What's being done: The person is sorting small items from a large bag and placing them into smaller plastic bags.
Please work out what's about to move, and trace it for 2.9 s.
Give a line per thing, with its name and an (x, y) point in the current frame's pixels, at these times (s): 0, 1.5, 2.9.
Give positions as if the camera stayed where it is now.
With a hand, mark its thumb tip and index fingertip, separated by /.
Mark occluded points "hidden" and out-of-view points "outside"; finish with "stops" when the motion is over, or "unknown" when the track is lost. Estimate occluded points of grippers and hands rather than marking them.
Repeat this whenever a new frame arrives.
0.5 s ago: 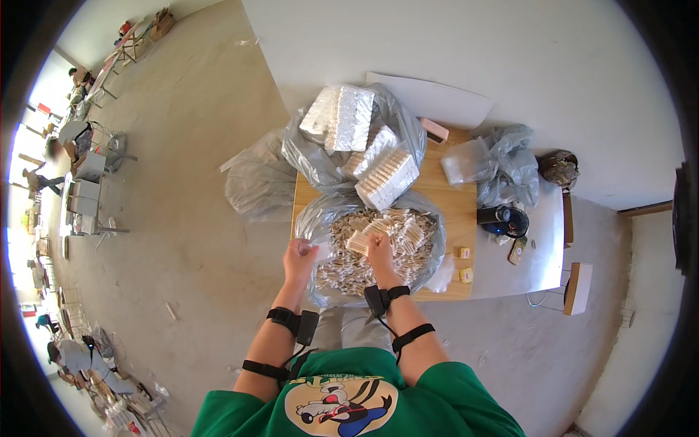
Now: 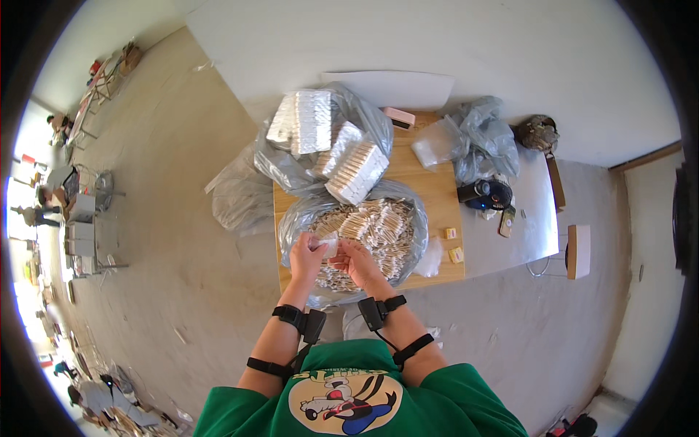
small clear plastic bag: (327, 246) (419, 270) hidden
left hand: (325, 243)/(316, 237) (412, 264)/(413, 267) (377, 222)/(373, 207)
right hand: (347, 241)/(338, 244) (454, 261)/(454, 260) (446, 279)/(449, 275)

